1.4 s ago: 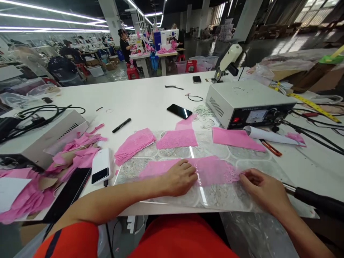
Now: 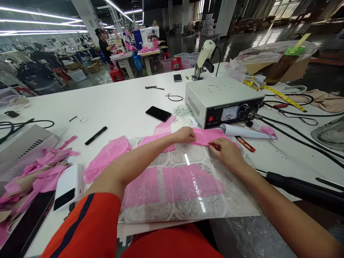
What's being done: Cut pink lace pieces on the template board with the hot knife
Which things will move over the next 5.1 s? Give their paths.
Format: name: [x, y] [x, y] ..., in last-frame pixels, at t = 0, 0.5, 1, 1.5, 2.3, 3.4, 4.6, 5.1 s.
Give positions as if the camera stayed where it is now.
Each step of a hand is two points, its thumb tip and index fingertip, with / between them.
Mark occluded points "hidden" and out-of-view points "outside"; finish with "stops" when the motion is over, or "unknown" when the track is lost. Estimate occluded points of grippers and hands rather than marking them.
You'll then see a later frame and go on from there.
plain pink fabric piece: [207, 136] [204, 136] [191, 174] [197, 179] [191, 185] [190, 186] stops
left hand: [199, 142]/[199, 137] [191, 136]/[190, 139] [173, 181]/[171, 189] [182, 182]/[181, 188] [217, 179]/[218, 182] [219, 181]/[221, 184] [221, 185]/[221, 186] [222, 185]/[221, 186]
right hand: [211, 146]/[208, 145] [209, 141]/[207, 142] [217, 182]/[209, 181] [227, 186]/[219, 182] [226, 186]/[223, 184] [224, 185]/[221, 187] stops

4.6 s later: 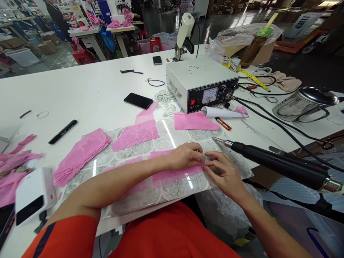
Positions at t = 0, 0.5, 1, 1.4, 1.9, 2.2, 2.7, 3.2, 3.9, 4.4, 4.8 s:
plain pink fabric piece: [174, 172] [174, 172] [175, 172] [189, 162] [137, 174] [132, 179] [131, 181] [138, 177] [119, 173] stops
plain pink fabric piece: hidden hidden hidden [161, 177] [161, 177] [161, 177] [161, 177] [161, 171] [174, 166] stops
left hand: [203, 164]/[203, 165] [204, 164]/[203, 165] [199, 162]/[198, 165] [176, 153]/[178, 154] [96, 182]/[96, 184] [83, 208]/[85, 213] [84, 210]/[88, 214] [117, 192]/[125, 189] [155, 177]/[156, 181] [156, 178]/[156, 183] [155, 182]/[155, 187]
right hand: [206, 164]/[204, 168] [205, 165]/[203, 167] [207, 165]/[207, 168] [182, 169]/[187, 163] [145, 173]/[143, 177] [137, 185]/[133, 192] [139, 186]/[135, 193] [181, 172]/[174, 172] [208, 167]/[207, 167] stops

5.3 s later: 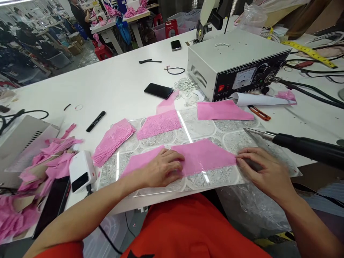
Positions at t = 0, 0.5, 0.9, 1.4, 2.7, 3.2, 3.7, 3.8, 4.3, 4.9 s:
black-handled hot knife: [309, 148] [309, 148] [309, 148] outside outside [292, 179] [220, 193] [203, 196] [161, 204] [166, 205]
left hand: [182, 174]/[180, 174] [179, 170]/[185, 171] [194, 163]/[203, 163] [213, 167]/[223, 161] [214, 168]/[223, 165] [195, 161]/[207, 161] [172, 173]/[188, 175] [172, 173]/[188, 175] [174, 174]/[189, 178] [172, 172]/[188, 175]
right hand: [238, 158]/[237, 160] [246, 160]/[236, 160] [260, 160]/[257, 159] [322, 144]/outside outside unknown

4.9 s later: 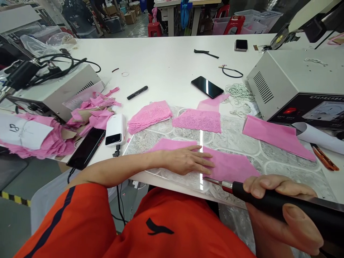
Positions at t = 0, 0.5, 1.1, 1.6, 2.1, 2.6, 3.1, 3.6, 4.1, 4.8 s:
black-handled hot knife: [285, 205] [273, 198] [268, 193] [257, 188] [206, 177] [155, 167] [149, 165] [186, 141] [188, 133] [188, 131]
left hand: [196, 167]/[210, 177] [177, 170]/[188, 169] [177, 172]/[188, 170] [165, 163]/[175, 159] [138, 156]/[152, 159] [137, 160]/[153, 160] [138, 160]/[154, 162] [142, 160]/[156, 157] [155, 158]/[163, 155] [154, 158]/[163, 155]
right hand: [287, 205]/[280, 193] [275, 199]/[271, 185] [266, 191]/[263, 178] [266, 191]/[263, 179] unknown

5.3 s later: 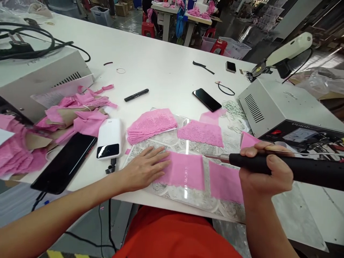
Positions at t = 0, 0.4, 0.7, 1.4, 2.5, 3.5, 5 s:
black-handled hot knife: [285, 166] [283, 165] [284, 165] [294, 170] [296, 175] [291, 185] [247, 157]
left hand: [162, 171]/[171, 163] [161, 171]/[170, 162] [161, 172]/[171, 163] [166, 178]/[176, 168] [194, 212]/[201, 196] [194, 214]/[201, 198] [158, 187]/[166, 175]
right hand: [267, 159]/[268, 153] [255, 155]/[256, 151] [258, 157]/[259, 151] [261, 159]/[264, 154] [262, 165]/[266, 161] [271, 177]/[268, 171] [221, 149]/[224, 146]

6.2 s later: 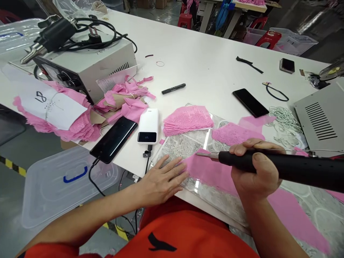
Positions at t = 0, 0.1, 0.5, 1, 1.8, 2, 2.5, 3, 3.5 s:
black-handled hot knife: [279, 167] [278, 166] [272, 167] [262, 169] [261, 177] [321, 186] outside outside outside
left hand: [181, 186]/[188, 173] [181, 187]/[188, 173] [180, 188]/[187, 174] [175, 191]/[183, 176] [173, 188]/[182, 176] [178, 188]/[189, 178] [247, 206]/[252, 194] [244, 202]/[251, 188] [249, 204]/[253, 188]
right hand: [252, 153]/[256, 150] [251, 154]/[256, 151] [249, 156]/[254, 154] [240, 158]/[245, 157] [227, 163]/[232, 160] [282, 170]/[282, 162] outside outside outside

